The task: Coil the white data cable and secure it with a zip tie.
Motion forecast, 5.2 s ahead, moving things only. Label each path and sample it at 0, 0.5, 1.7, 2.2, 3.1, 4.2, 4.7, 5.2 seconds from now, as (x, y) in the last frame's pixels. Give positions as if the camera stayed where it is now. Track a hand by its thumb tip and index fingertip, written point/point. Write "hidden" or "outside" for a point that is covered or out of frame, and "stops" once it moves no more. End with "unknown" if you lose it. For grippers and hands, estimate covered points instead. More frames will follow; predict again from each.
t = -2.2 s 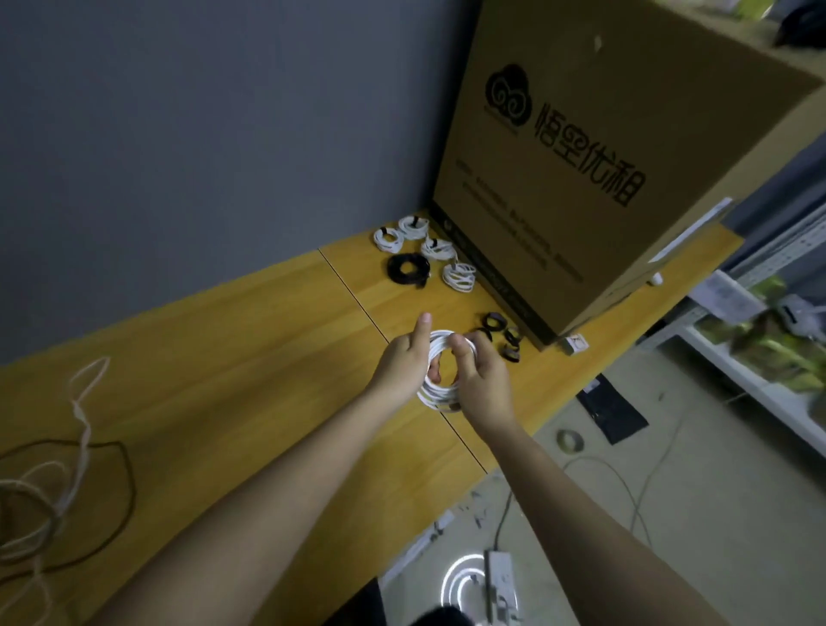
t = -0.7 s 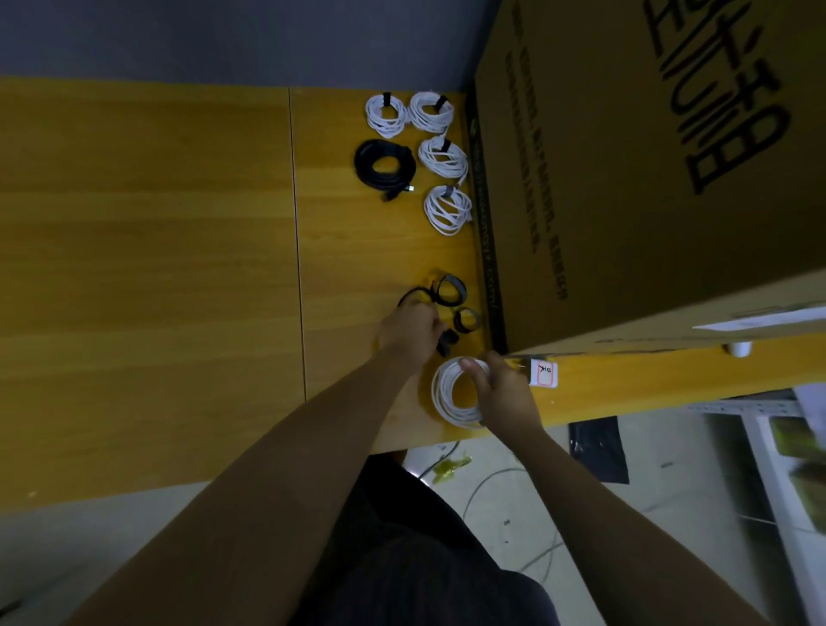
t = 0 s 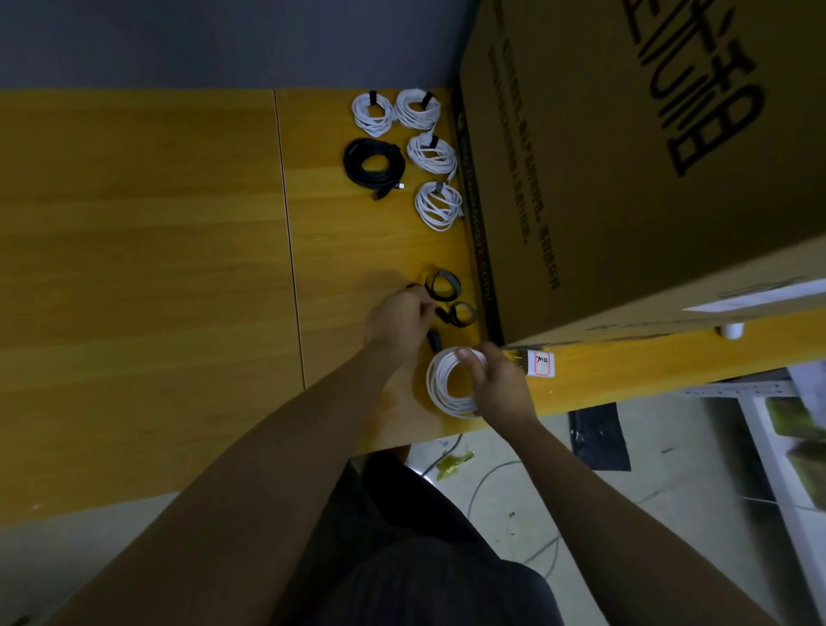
coiled white data cable: (454, 382) (357, 274) outside outside outside outside outside outside
black cable tie strap: (434, 310) (356, 263) (48, 224) (22, 199) outside outside outside outside
left hand: (431, 297)/(428, 301) (357, 274)/(349, 272) (101, 194)/(86, 205) (84, 188)/(114, 198) (74, 211)/(99, 173) (73, 162)/(58, 125) (70, 162)/(62, 137) (46, 184)/(51, 152)
right hand: (460, 349)/(463, 360) (414, 230)/(398, 268) (79, 230)/(117, 273) (109, 207)/(132, 246) (99, 184)/(98, 211) (48, 183)/(39, 139) (67, 171)/(34, 158) (62, 146)/(36, 152)

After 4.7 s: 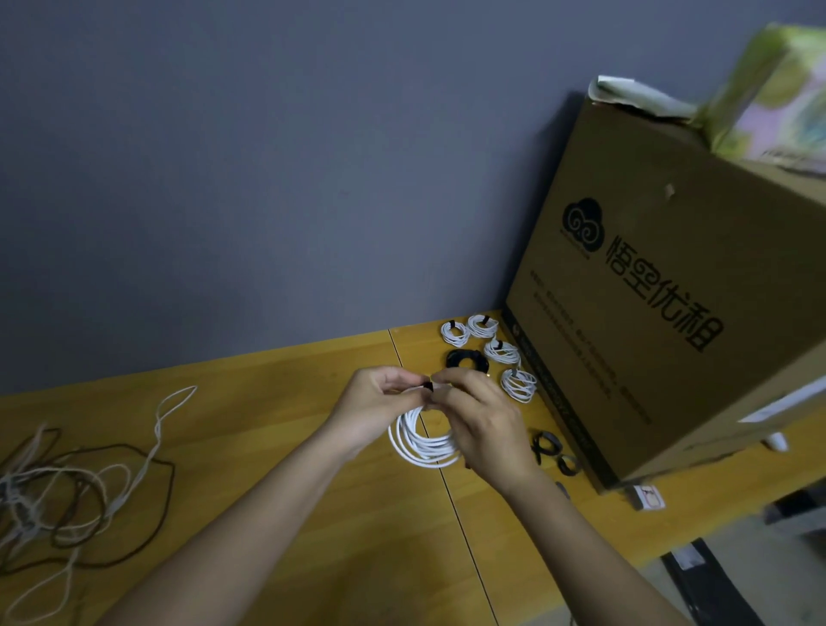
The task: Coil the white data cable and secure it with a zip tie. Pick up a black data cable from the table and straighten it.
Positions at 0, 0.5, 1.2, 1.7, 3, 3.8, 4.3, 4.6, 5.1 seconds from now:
coiled white data cable: (423, 430) (423, 438) (435, 435) (436, 438) (485, 401) (481, 398) (475, 404) stops
black cable tie strap: (429, 386) (431, 402) (444, 398) (446, 405) (485, 370) (487, 371) (446, 392) hidden hidden
left hand: (430, 393)/(429, 383) (428, 405)/(439, 390) (441, 395)/(434, 373) (443, 403)/(436, 378) (482, 391)/(475, 380) (425, 401)/(414, 399) (102, 531)/(87, 531) outside outside
right hand: (440, 397)/(432, 394) (436, 387)/(439, 391) (444, 406)/(438, 386) (444, 414)/(439, 390) (516, 389)/(511, 388) (493, 396)/(486, 390) (260, 462)/(247, 450) outside outside

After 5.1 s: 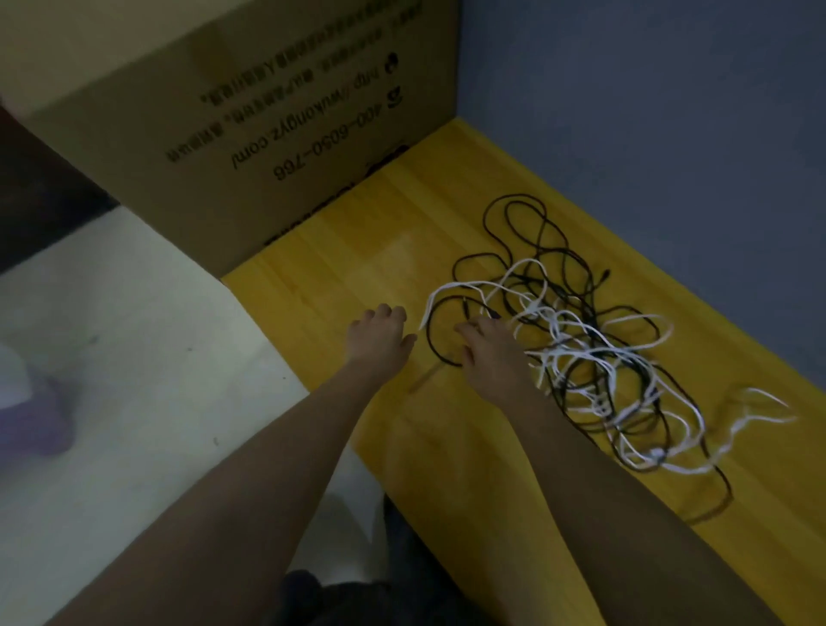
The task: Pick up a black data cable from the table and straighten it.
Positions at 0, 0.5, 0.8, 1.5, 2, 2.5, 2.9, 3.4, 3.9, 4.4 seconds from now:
long black data cable: (581, 351) (581, 351) (581, 351) (577, 354) (570, 350) (556, 328) outside hidden (682, 209) (736, 197)
tangled bunch of white cables: (594, 361) (575, 348) (546, 325) (538, 302) (525, 308) stops
left hand: (415, 331)/(401, 313) (404, 279)/(408, 284) (389, 230)/(397, 234) (396, 258)/(422, 239) (433, 316)/(446, 301) (460, 238)/(455, 258) unknown
right hand: (466, 342)/(456, 321) (437, 296)/(434, 272) (447, 312)/(473, 286) (441, 335)/(453, 331) (468, 336)/(473, 336) (485, 308)/(485, 307) unknown

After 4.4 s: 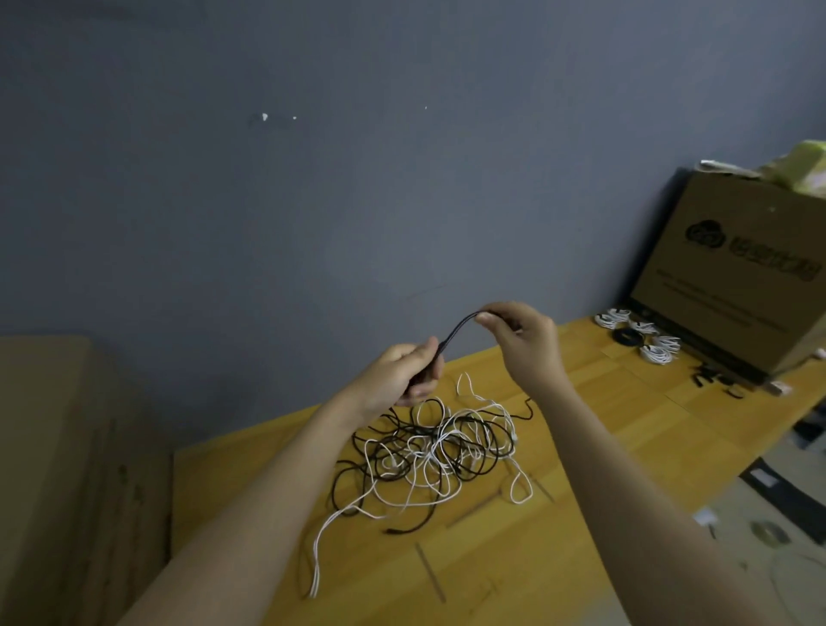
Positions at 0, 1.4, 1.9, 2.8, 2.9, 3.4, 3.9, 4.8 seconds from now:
long black data cable: (452, 336) (409, 386) (449, 381) (424, 327) (426, 325) (387, 361) (438, 368) (411, 349)
left hand: (437, 339)/(439, 378) (433, 353)/(434, 380) (457, 344)/(448, 378) (413, 307)/(428, 330) (416, 308)/(425, 336) (415, 349)/(408, 372) (443, 339)/(437, 370) (411, 322)/(408, 341)
right hand: (478, 314)/(475, 313) (426, 441)/(427, 444) (471, 363)/(470, 393) (499, 352)/(480, 352) (516, 319)/(498, 319) (422, 422)/(422, 421) (465, 356)/(443, 357) (470, 391)/(468, 409)

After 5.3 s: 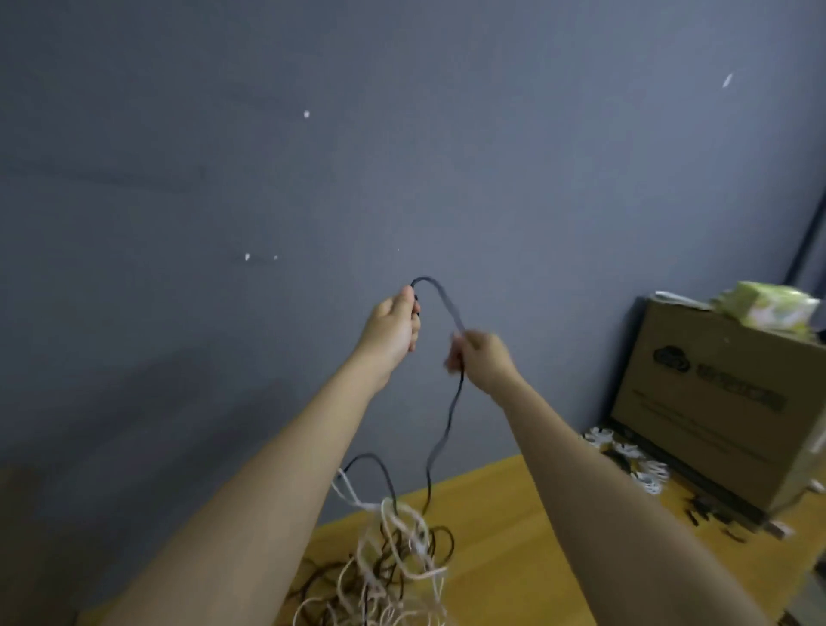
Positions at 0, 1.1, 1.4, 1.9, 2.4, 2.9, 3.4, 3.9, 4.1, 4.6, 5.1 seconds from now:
long black data cable: (423, 297) (547, 257) (542, 326) (459, 416) (494, 493) (482, 594) outside (530, 604) (564, 625) outside outside
left hand: (406, 288)/(413, 315) (544, 222)/(554, 250) (538, 289)/(555, 318) (479, 414)/(470, 429) (494, 472)/(484, 520) (463, 535)/(475, 589) (471, 569)/outside (552, 606)/(532, 612) (582, 618)/outside (574, 623)/outside outside
right hand: (462, 324)/(454, 347) (609, 248)/(601, 243) (566, 339)/(557, 343) (489, 489)/(477, 465) (530, 471)/(528, 465) (500, 574)/(462, 591) outside outside outside (562, 612)/(561, 581) outside

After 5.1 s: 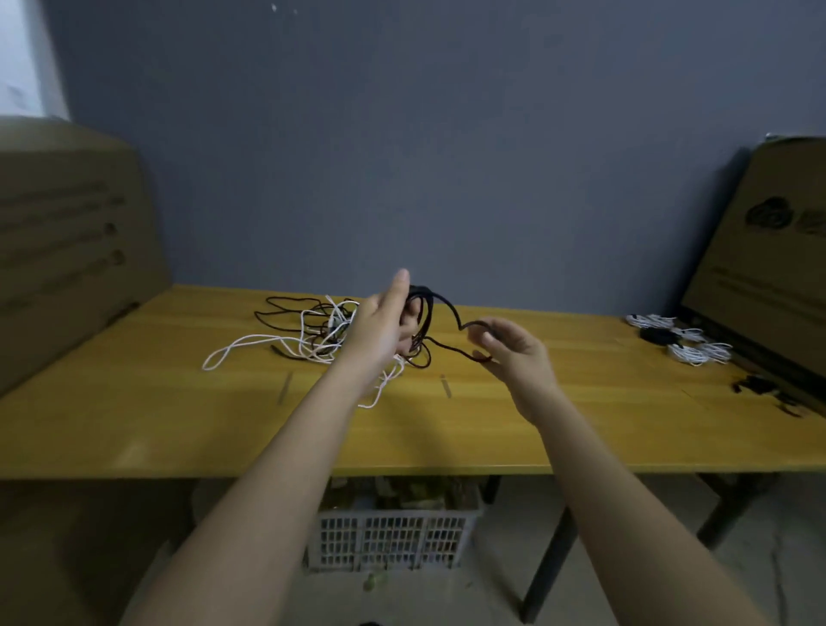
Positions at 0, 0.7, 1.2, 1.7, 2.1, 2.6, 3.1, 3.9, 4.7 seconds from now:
long black data cable: (423, 319) (403, 333) (364, 287) (360, 306) (372, 316) (355, 293) (382, 312) (332, 254) (397, 232)
tangled bunch of white cables: (327, 333) (327, 333) (327, 333) (327, 333) (327, 333) (327, 333) (327, 333) (369, 334) (394, 323)
left hand: (404, 270)/(416, 313) (388, 294)/(400, 333) (376, 268)/(384, 288) (376, 290)/(362, 311) (374, 277)/(366, 318) (346, 245)/(362, 266) (401, 293)/(380, 322) (337, 242)/(347, 259) (403, 217)/(402, 235)
right hand: (481, 338)/(475, 324) (450, 315)/(432, 346) (388, 354)/(387, 335) (398, 318)/(386, 291) (385, 285)/(377, 287) (371, 358)/(368, 357) (397, 328)/(404, 308) (418, 293)/(407, 280) (394, 283)/(401, 294)

